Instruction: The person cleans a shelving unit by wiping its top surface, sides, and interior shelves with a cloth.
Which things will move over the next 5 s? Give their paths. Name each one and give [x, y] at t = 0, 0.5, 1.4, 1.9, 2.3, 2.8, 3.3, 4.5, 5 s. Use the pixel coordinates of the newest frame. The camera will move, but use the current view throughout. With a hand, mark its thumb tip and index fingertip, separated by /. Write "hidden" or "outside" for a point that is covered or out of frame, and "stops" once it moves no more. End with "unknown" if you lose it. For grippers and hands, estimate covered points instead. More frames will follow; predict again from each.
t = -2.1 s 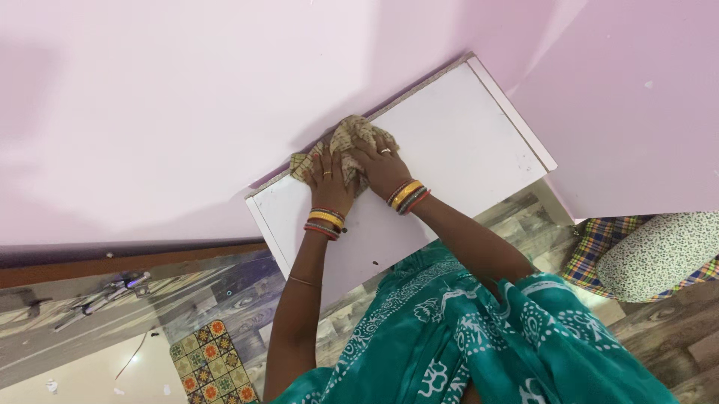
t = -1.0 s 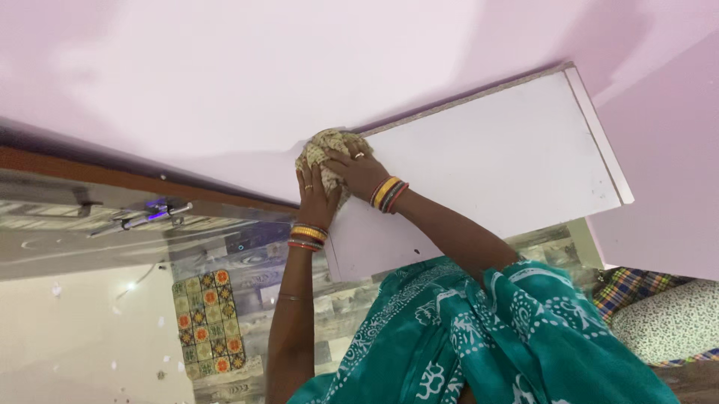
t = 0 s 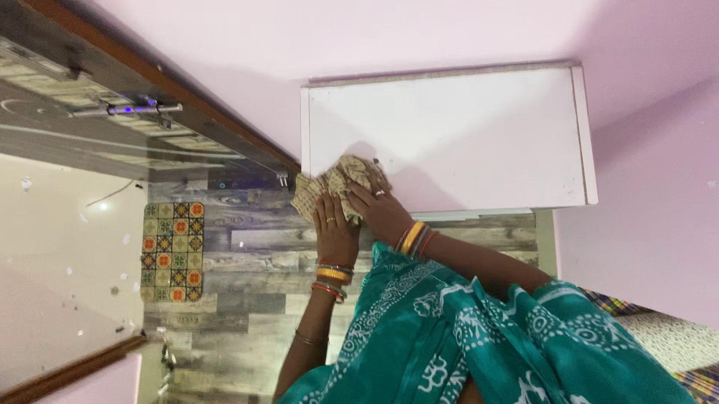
beige checked cloth: [340, 184] [431, 188] [507, 184] [534, 172] [524, 189] [573, 175] [566, 137] [524, 137] [517, 174]
left hand: [359, 221]/[333, 193] [428, 217]/[424, 191] [483, 216]/[496, 188] [520, 218]/[527, 173] [485, 215]/[508, 187] [558, 211]/[590, 185] [579, 188]/[579, 147] [527, 207]/[516, 172] [492, 214]/[499, 182]
right hand: [365, 217]/[352, 195] [449, 222]/[444, 196] [500, 223]/[514, 198] [520, 214]/[543, 188] [504, 225]/[529, 200] [575, 227]/[599, 198] [575, 176]/[579, 153] [534, 184]/[525, 146] [506, 218]/[504, 188]

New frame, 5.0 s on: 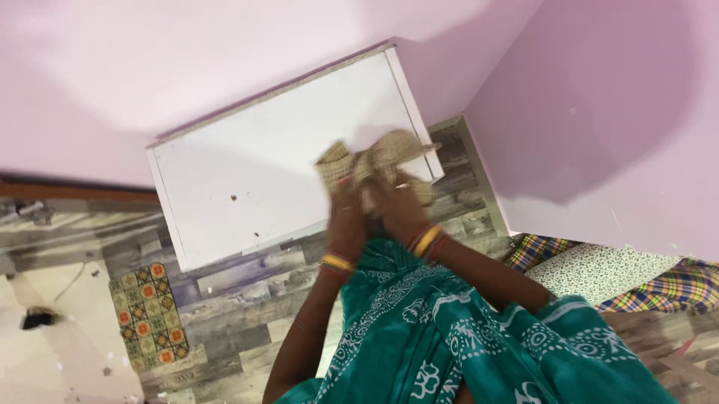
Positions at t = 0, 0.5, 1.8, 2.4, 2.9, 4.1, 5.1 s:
beige checked cloth: [374, 165] [336, 174] [204, 200] [189, 157] [204, 190] [204, 190] [255, 201]
left hand: [365, 210]/[357, 180] [334, 217]/[322, 187] [216, 247]/[194, 225] [192, 203]/[186, 177] [200, 216]/[197, 191] [201, 205]/[188, 180] [264, 209]/[267, 194]
right hand: [378, 210]/[370, 182] [334, 215]/[335, 183] [211, 245]/[195, 221] [186, 203]/[174, 176] [181, 225]/[185, 202] [204, 221]/[203, 204] [246, 206]/[252, 199]

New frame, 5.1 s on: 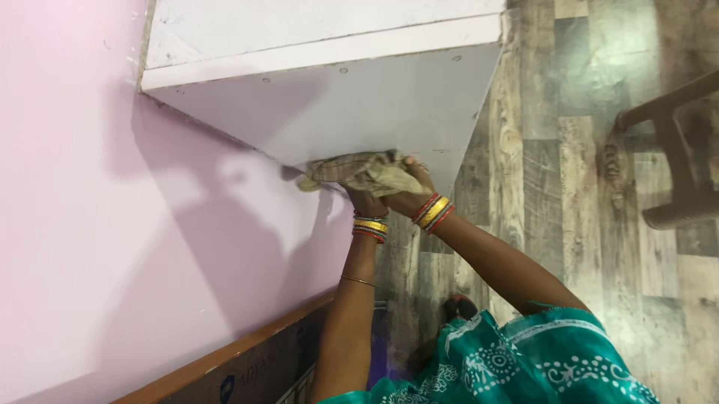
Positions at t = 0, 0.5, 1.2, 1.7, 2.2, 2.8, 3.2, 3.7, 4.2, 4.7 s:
beige checked cloth: [362, 173] [349, 173] [321, 168] [318, 155] [369, 168] [377, 180] [417, 184] [400, 169] [398, 155] [363, 153]
left hand: [381, 170]/[360, 154] [358, 164]/[333, 151] [328, 156]/[296, 146] [319, 145]/[282, 132] [368, 155]/[332, 131] [386, 179]/[351, 153] [403, 187]/[374, 159] [380, 165]/[352, 139] [367, 153]/[346, 132] [331, 146]/[318, 123]
right hand: [365, 189]/[357, 164] [396, 146]/[357, 156] [368, 144]/[323, 156] [371, 131]/[320, 145] [412, 142]/[361, 152] [426, 159]/[381, 167] [464, 168]/[416, 170] [456, 156]/[404, 163] [455, 148]/[402, 155] [424, 139]/[377, 146]

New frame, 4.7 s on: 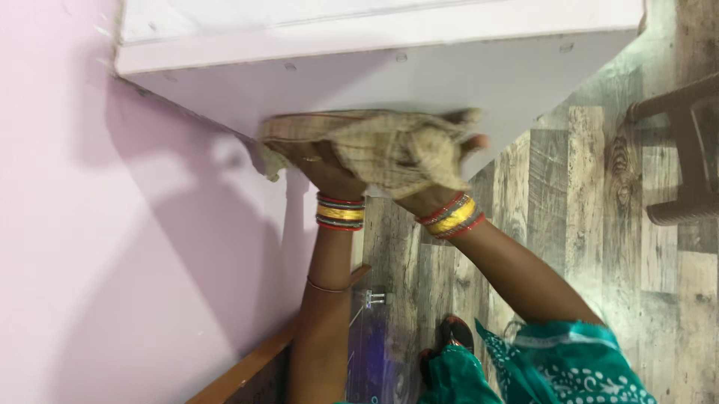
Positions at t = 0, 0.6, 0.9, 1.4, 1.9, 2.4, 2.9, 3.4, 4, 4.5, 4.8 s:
beige checked cloth: [380, 146] [385, 147] [331, 157] [410, 176] [406, 171] [417, 176] [394, 182] [385, 193] [387, 190] [396, 194] [423, 194]
left hand: [344, 138]/[329, 111] [356, 126]/[333, 95] [359, 145]/[335, 117] [410, 181]/[396, 159] [389, 176]/[372, 164] [395, 179]/[381, 173] [393, 185]/[369, 176] [391, 195]/[371, 184] [381, 185]/[369, 179] [388, 190]/[374, 182] [411, 194]/[396, 187]
right hand: [452, 133]/[398, 139] [448, 124]/[402, 125] [395, 137]/[363, 137] [415, 182]/[419, 168] [406, 181]/[414, 162] [421, 182]/[431, 166] [405, 189]/[409, 174] [391, 201]/[398, 191] [393, 200]/[397, 185] [399, 199]/[402, 186] [417, 197]/[424, 186]

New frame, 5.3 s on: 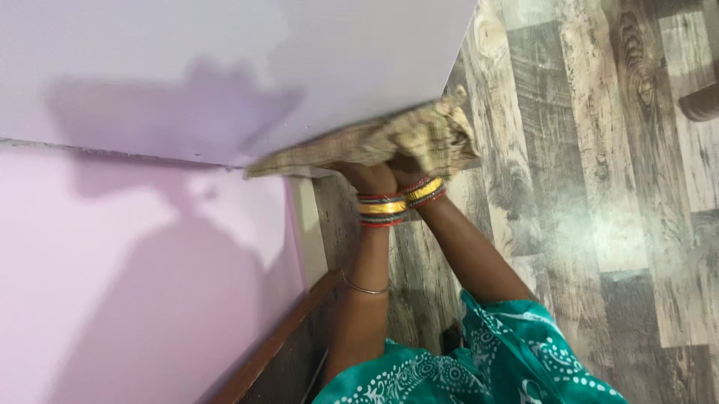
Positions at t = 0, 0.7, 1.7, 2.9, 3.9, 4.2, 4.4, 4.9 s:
beige checked cloth: [382, 139] [373, 130] [351, 110] [398, 158] [364, 149] [344, 142] [360, 126] [303, 86]
left hand: [369, 142]/[341, 136] [350, 144]/[343, 133] [295, 131]/[289, 120] [362, 154]/[371, 147] [332, 153]/[321, 142] [308, 146]/[304, 123] [342, 139]/[280, 143] [290, 108]/[173, 122]
right hand: [372, 154]/[377, 131] [370, 155]/[368, 128] [340, 130]/[345, 94] [382, 173]/[386, 164] [404, 148]/[414, 138] [387, 135]/[404, 125] [401, 124]/[414, 117] [344, 106]/[357, 72]

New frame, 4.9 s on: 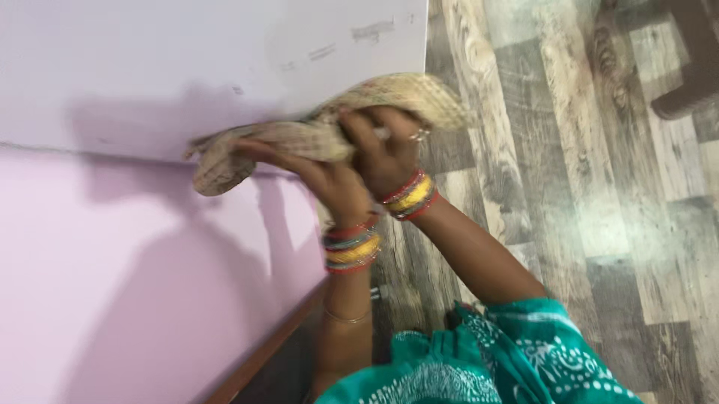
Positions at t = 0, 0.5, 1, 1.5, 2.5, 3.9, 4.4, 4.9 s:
beige checked cloth: [326, 128] [260, 123] [231, 144] [221, 134] hidden hidden hidden hidden
left hand: [319, 143]/[248, 152] [240, 134]/[187, 154] [241, 132]/[169, 161] [232, 105]/[137, 146] unknown
right hand: [351, 137]/[358, 119] [320, 158]/[288, 134] [298, 164]/[273, 132] [277, 147]/[250, 104] unknown

